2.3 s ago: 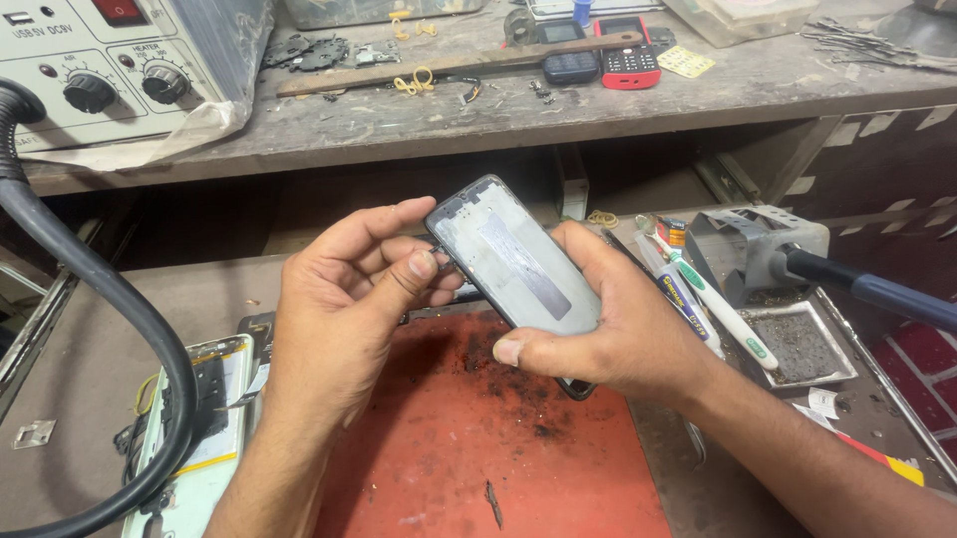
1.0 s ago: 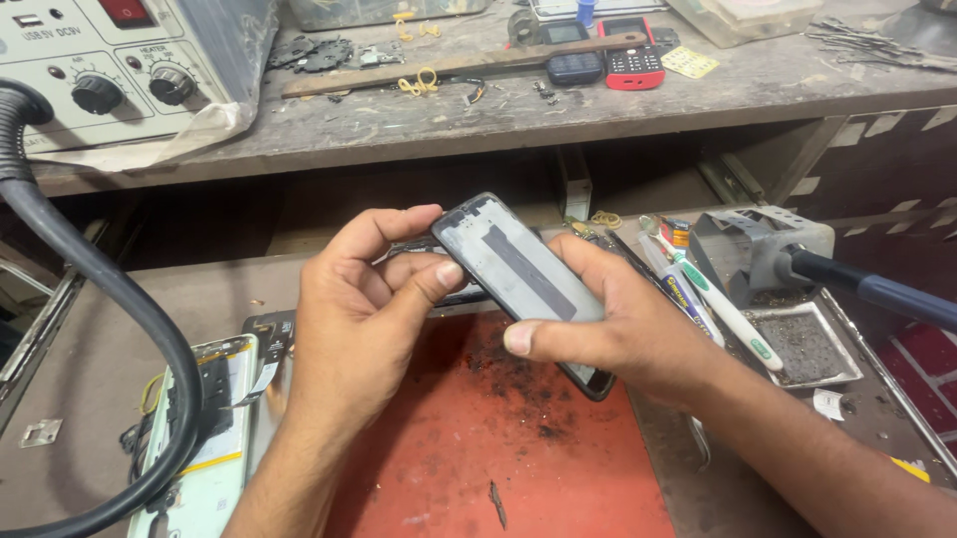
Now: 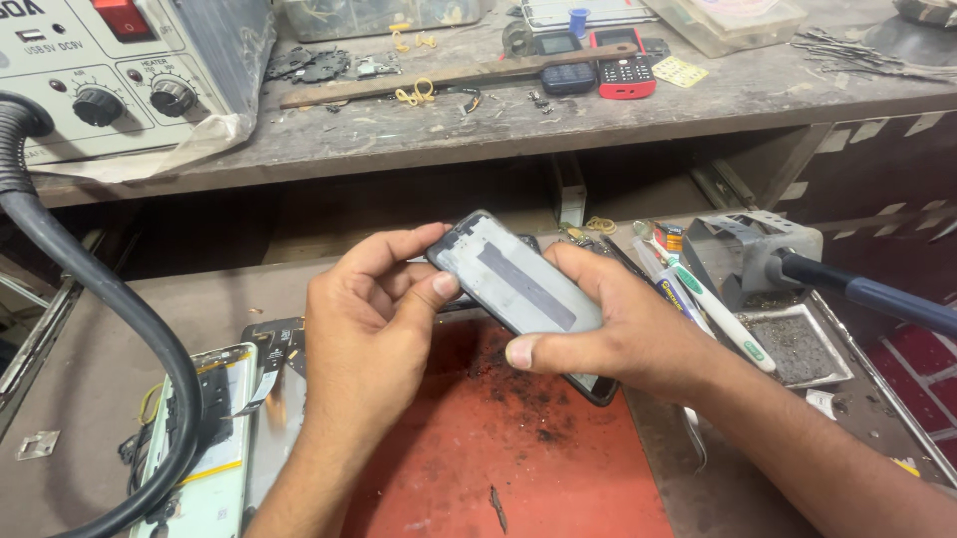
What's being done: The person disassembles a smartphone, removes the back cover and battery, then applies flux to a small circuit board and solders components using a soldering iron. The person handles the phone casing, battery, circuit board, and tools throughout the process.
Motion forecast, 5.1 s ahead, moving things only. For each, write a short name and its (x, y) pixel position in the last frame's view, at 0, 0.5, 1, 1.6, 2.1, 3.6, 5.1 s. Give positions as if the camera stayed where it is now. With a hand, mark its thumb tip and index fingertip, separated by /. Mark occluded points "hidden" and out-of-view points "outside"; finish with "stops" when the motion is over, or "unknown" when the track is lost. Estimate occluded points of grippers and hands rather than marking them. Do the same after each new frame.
smartphone frame with grey metal plate: (517, 291) (520, 282) (487, 264) (468, 237) (498, 161) (401, 107) (401, 107)
left hand: (446, 277)/(446, 233) (454, 264)/(451, 223) (402, 244)/(401, 215) (375, 241)/(367, 201) (413, 237)/(375, 177) (554, 331)/(560, 312) (349, 323)/(344, 314)
right hand: (518, 354)/(514, 292) (521, 340)/(521, 278) (548, 274)/(530, 263) (561, 257)/(546, 264) (607, 164)/(583, 153) (498, 227)/(499, 205) (522, 302)/(518, 278)

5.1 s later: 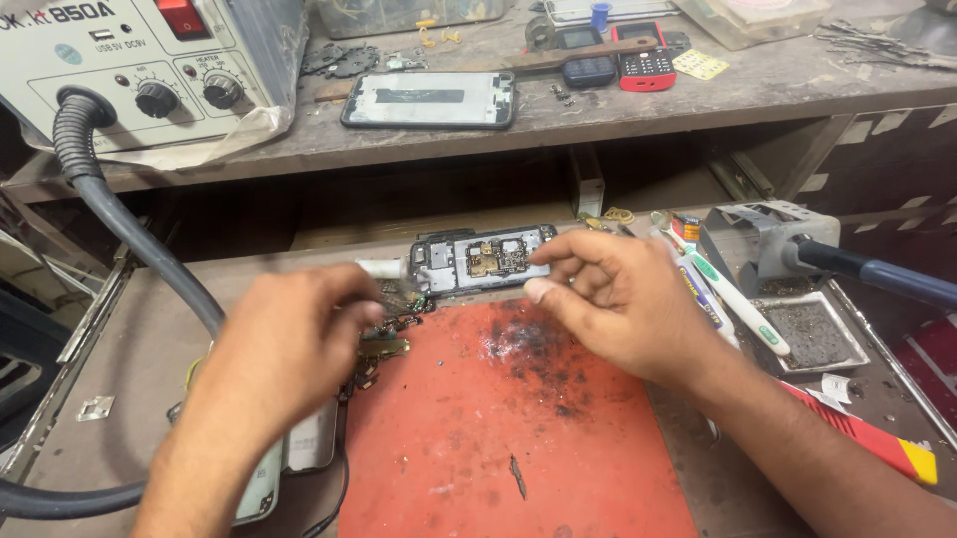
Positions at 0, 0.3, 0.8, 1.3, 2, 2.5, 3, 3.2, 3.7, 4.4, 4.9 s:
small narrow circuit board: hidden (512, 327) (529, 328) (526, 331) (529, 331) (533, 326) (515, 333) (519, 336) (524, 334) (521, 336) (535, 329)
left hand: (373, 307)/(368, 299) (491, 324)/(485, 321) (484, 321)/(474, 324) (466, 322)/(484, 317) (464, 319)/(488, 304) (483, 349)/(486, 321) (461, 327)/(472, 305) (479, 340)/(483, 315) (481, 348)/(487, 317) (482, 341)/(485, 326) (499, 308)/(499, 294)
right hand: (539, 289)/(535, 267) (535, 303)/(531, 307) (567, 304)/(572, 308) (568, 304)/(564, 290) (563, 322)/(551, 306) (571, 286)/(556, 294) (531, 367)/(588, 331) (535, 366)/(579, 329) (557, 353)/(553, 320) (560, 343)/(547, 318) (643, 177)/(643, 187)

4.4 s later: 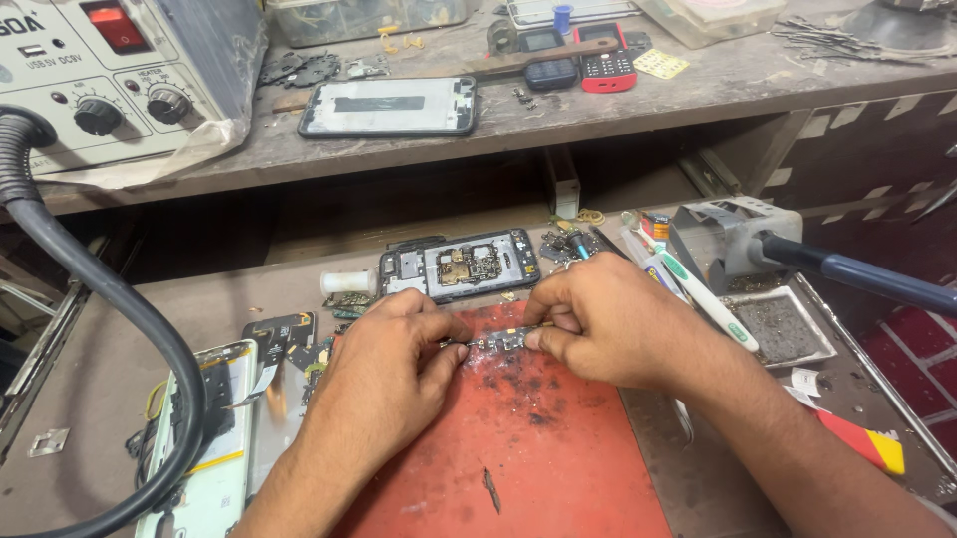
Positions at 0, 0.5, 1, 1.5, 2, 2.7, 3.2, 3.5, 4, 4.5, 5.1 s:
small narrow circuit board: (499, 342) (512, 335) (512, 335) (512, 335) (512, 335) (520, 335) stops
flux syringe with blue label: (661, 272) (661, 272) (657, 245) (653, 225) (651, 209) (608, 238) (604, 259) (605, 261) (634, 244) (613, 254) (593, 272)
left hand: (460, 349)/(463, 334) (474, 315)/(474, 301) (548, 292)/(560, 280) (438, 314)/(458, 303) (458, 314)/(469, 301) (473, 330)/(483, 312) (494, 350)/(504, 334) (493, 349)/(502, 329) (491, 332)/(484, 330) (477, 351)/(503, 321) (471, 366)/(506, 338)
right hand: (539, 348)/(526, 322) (609, 178)/(610, 188) (644, 256)/(654, 228) (661, 270)/(672, 227) (663, 236)/(675, 203) (620, 224)/(670, 145) (609, 263)/(663, 175) (610, 266)/(674, 180) (647, 236)/(727, 164) (616, 255)/(687, 164) (596, 277)/(651, 194)

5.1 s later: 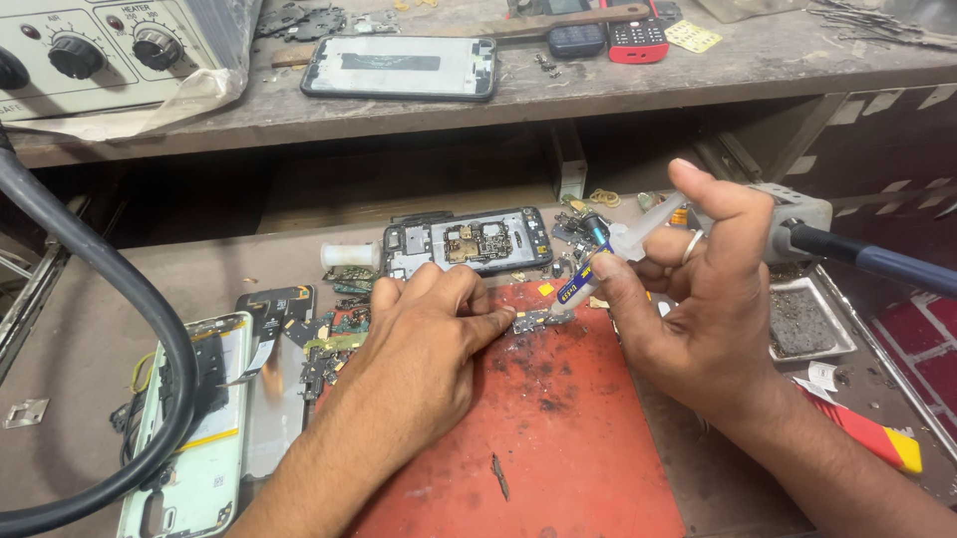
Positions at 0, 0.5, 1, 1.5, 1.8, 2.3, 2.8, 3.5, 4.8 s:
flux syringe with blue label: (607, 256) (612, 255) (600, 262) (598, 263) (588, 266) (588, 266) (575, 266) (574, 274) (567, 280)
right hand: (610, 261)/(676, 177) (612, 262)/(688, 174) (596, 272)/(669, 184) (599, 277)/(671, 186) (588, 280)/(658, 191) (590, 279)/(665, 192) (577, 286)/(645, 204) (580, 291)/(646, 208) (570, 299)/(636, 225)

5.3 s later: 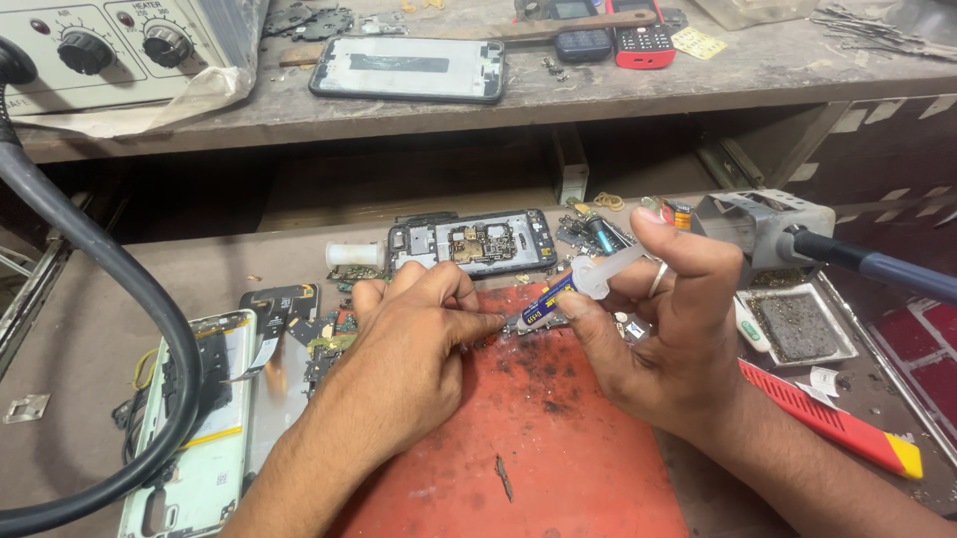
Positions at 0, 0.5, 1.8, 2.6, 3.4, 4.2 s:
small narrow circuit board: (534, 324) (535, 324) (509, 326) stops
flux syringe with blue label: (571, 284) (582, 275) (540, 281) (545, 281) stops
left hand: (458, 349)/(502, 321) (463, 346)/(504, 319) (455, 334)/(463, 318) stops
right hand: (573, 302)/(640, 227) (585, 294)/(666, 215) (546, 299)/(605, 224) (547, 297)/(614, 223) (548, 296)/(611, 221) (553, 296)/(618, 223)

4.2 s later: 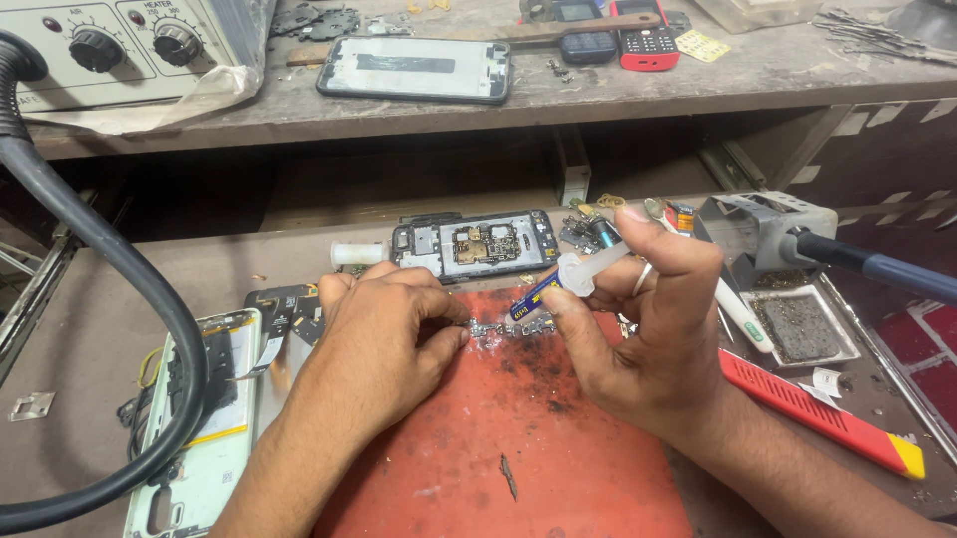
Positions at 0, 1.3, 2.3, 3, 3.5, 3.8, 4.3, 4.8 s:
flux syringe with blue label: (556, 279) (543, 287) (536, 282) (533, 286) (532, 291) (532, 291) (549, 277) (531, 286)
left hand: (456, 339)/(465, 320) (459, 338)/(465, 320) (460, 335)/(466, 319) (459, 338)/(462, 322) (458, 337)/(461, 322) (458, 338)/(461, 322) (448, 312)/(458, 308) (450, 326)/(459, 314)
right hand: (557, 297)/(624, 223) (543, 305)/(605, 229) (541, 302)/(604, 227) (534, 305)/(595, 232) (534, 309)/(592, 236) (534, 307)/(594, 234) (552, 296)/(619, 227) (534, 308)/(597, 235)

